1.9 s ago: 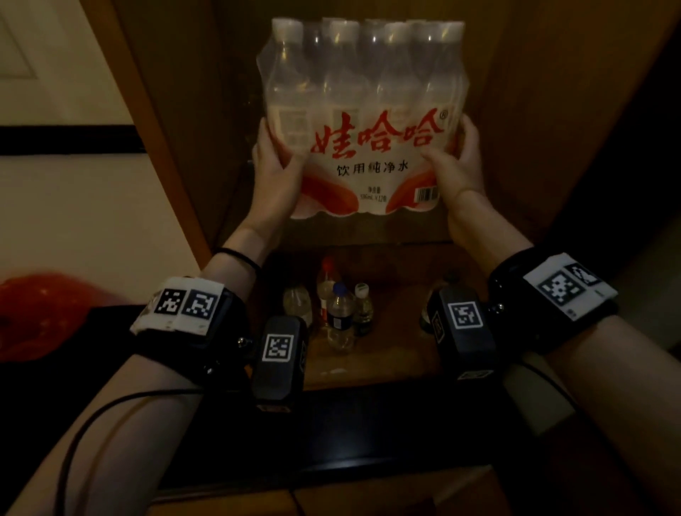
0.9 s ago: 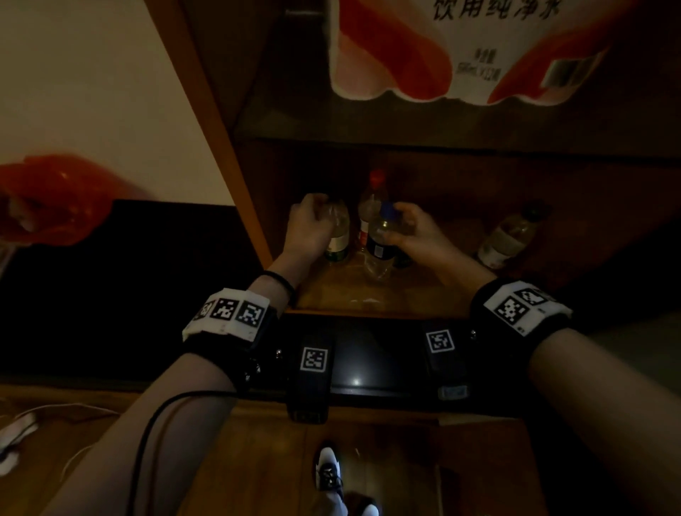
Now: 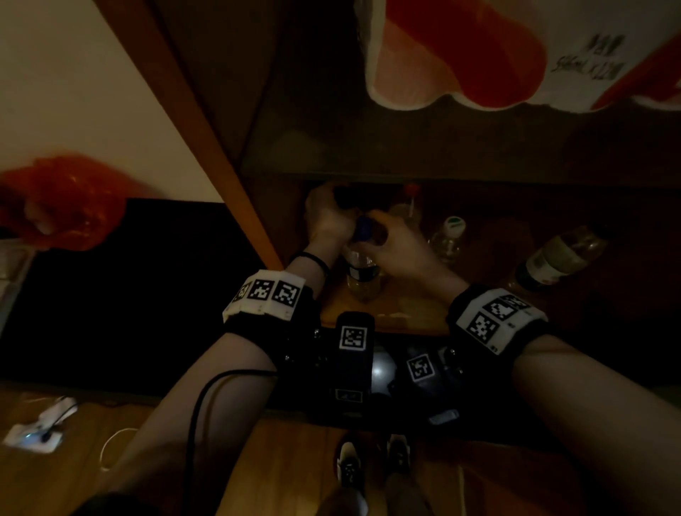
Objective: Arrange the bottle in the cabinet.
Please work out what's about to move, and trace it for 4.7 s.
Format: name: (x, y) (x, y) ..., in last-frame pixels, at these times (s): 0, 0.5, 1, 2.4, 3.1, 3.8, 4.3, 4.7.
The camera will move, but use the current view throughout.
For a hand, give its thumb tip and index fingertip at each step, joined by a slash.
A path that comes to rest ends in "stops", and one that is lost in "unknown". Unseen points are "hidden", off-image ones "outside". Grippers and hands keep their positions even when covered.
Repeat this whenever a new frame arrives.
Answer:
blue-capped bottle: (364, 262) (346, 269) (365, 272) (352, 263) stops
red-capped bottle: (408, 207) (408, 207) (408, 207) (408, 207) (374, 230) hidden hidden hidden
small white-capped bottle: (447, 240) (447, 240) (441, 248) (365, 277) stops
green-capped bottle with white label: (558, 261) (558, 261) (558, 261) (558, 261) (558, 261) (558, 261) (558, 262) (506, 265)
clear bottle with white and green label: (346, 211) (354, 223) (364, 236) (358, 227) hidden hidden hidden hidden
left hand: (353, 199)/(348, 188) (358, 207)/(349, 193) (369, 209)/(339, 185) (351, 237)/(346, 217) (347, 208)/(346, 188) (402, 185)/(396, 166) (411, 228)/(399, 216) (415, 233)/(405, 218)
right hand: (350, 243)/(352, 222) (336, 245)/(340, 223) (435, 230)/(443, 214) (392, 183)/(410, 160) (367, 216)/(365, 202) (468, 200)/(465, 204) (570, 222)/(592, 210) (516, 237)/(550, 213)

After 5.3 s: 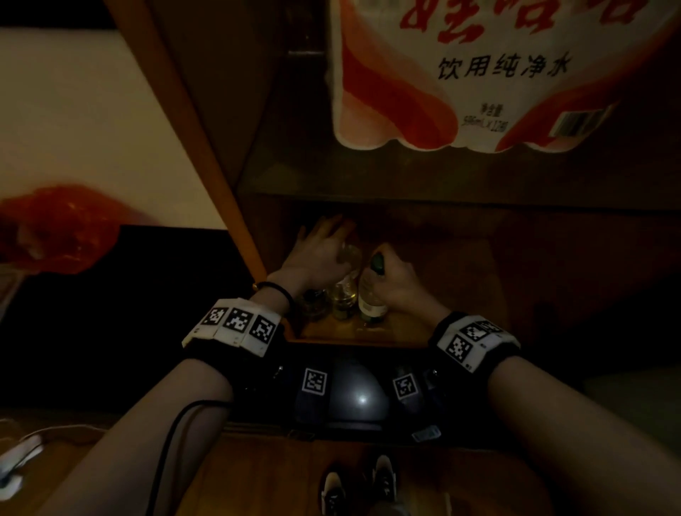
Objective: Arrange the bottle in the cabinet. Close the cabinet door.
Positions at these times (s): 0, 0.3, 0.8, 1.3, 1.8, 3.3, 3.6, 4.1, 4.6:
wood-framed glass cabinet door: hidden hidden hidden hidden outside outside outside (572, 371) (505, 224)
left hand: (354, 260)/(353, 220) (348, 287)/(346, 229) (340, 293)/(343, 248) (336, 293)/(338, 249) (384, 359)/(399, 337) unknown
right hand: (367, 268)/(372, 257) (365, 276)/(376, 259) (366, 276)/(375, 255) (367, 293)/(394, 255) (411, 417)/(424, 384) unknown

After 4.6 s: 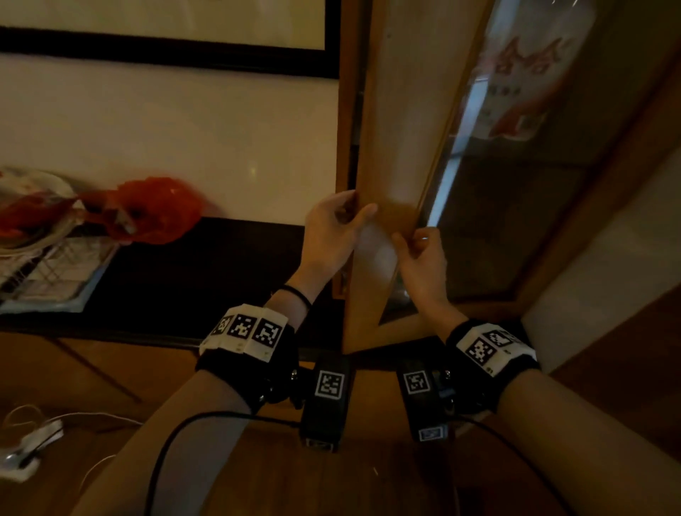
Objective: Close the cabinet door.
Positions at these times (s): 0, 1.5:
wood-framed glass cabinet door: (495, 165) (471, 139)
left hand: (378, 200)/(371, 198) (361, 147)/(334, 137)
right hand: (398, 233)/(408, 234) (392, 176)/(396, 181)

